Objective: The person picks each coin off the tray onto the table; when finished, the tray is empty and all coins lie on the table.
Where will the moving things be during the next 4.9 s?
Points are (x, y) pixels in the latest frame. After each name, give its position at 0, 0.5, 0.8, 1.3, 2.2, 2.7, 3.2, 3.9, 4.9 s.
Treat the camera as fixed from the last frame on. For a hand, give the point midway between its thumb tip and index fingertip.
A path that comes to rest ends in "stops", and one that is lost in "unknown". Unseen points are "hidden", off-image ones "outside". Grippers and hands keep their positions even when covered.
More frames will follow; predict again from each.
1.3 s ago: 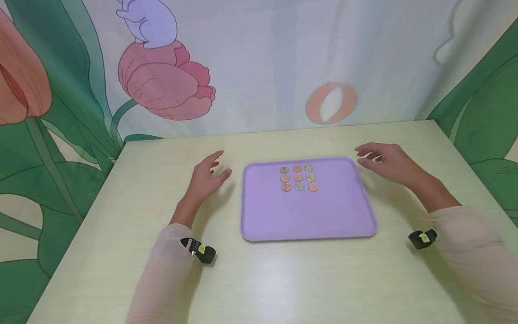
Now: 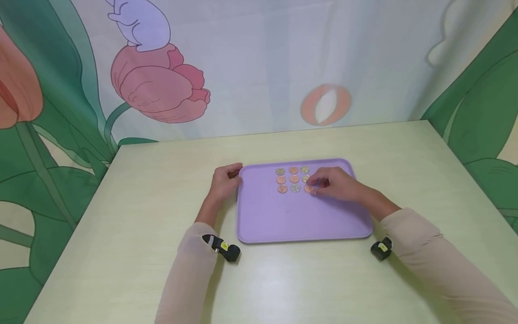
copper coin: (308, 189) (308, 189) (309, 190) (309, 188) (311, 190) (318, 180) (333, 167) (366, 161) (367, 166)
right hand: (306, 187) (305, 187) (305, 187) (305, 188) (305, 190) (312, 181) (327, 167) (356, 160) (357, 164)

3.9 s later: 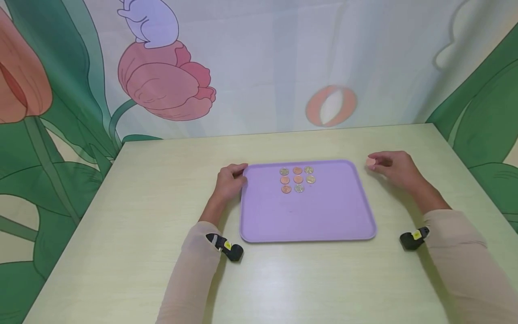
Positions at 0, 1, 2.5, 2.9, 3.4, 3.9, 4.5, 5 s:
right hand: (360, 162) (362, 166) (363, 165) (355, 165) (337, 164) (317, 170) (309, 179) (308, 179)

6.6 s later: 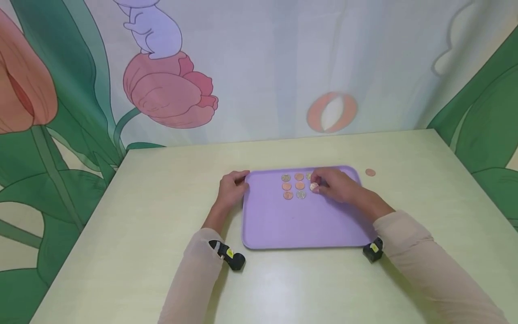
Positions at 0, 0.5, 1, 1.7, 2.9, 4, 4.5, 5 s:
gold coin: (314, 186) (314, 187) (315, 189) (319, 183) (367, 165) (388, 172) (386, 173) (383, 172)
right hand: (309, 186) (308, 187) (310, 189) (314, 183) (357, 165) (377, 170) stops

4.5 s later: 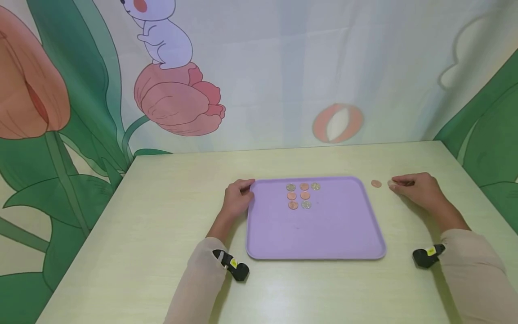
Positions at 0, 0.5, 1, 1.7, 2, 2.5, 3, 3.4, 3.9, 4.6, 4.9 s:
right hand: (382, 180) (380, 180) (381, 180) (382, 177) (363, 170) (326, 167) (315, 177) (313, 182) (311, 183) stops

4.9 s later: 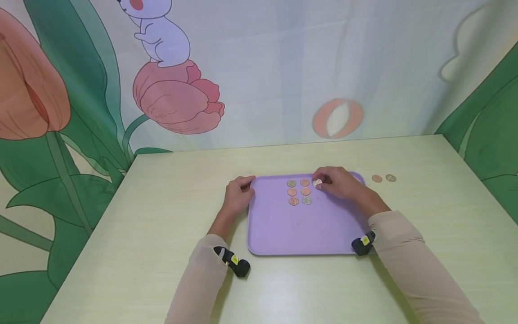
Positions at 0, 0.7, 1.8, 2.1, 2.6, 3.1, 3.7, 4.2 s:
gold coin: (317, 182) (319, 183) (331, 173) (344, 168) (364, 166) (389, 167) (410, 173) (407, 176)
right hand: (311, 182) (311, 184) (326, 173) (337, 168) (355, 167) (378, 166) (397, 171) (395, 173)

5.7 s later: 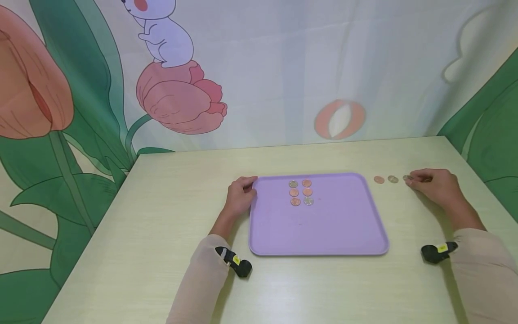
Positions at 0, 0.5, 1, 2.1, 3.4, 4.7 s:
right hand: (398, 176) (399, 173) (381, 170) (311, 193) (306, 198) (307, 199)

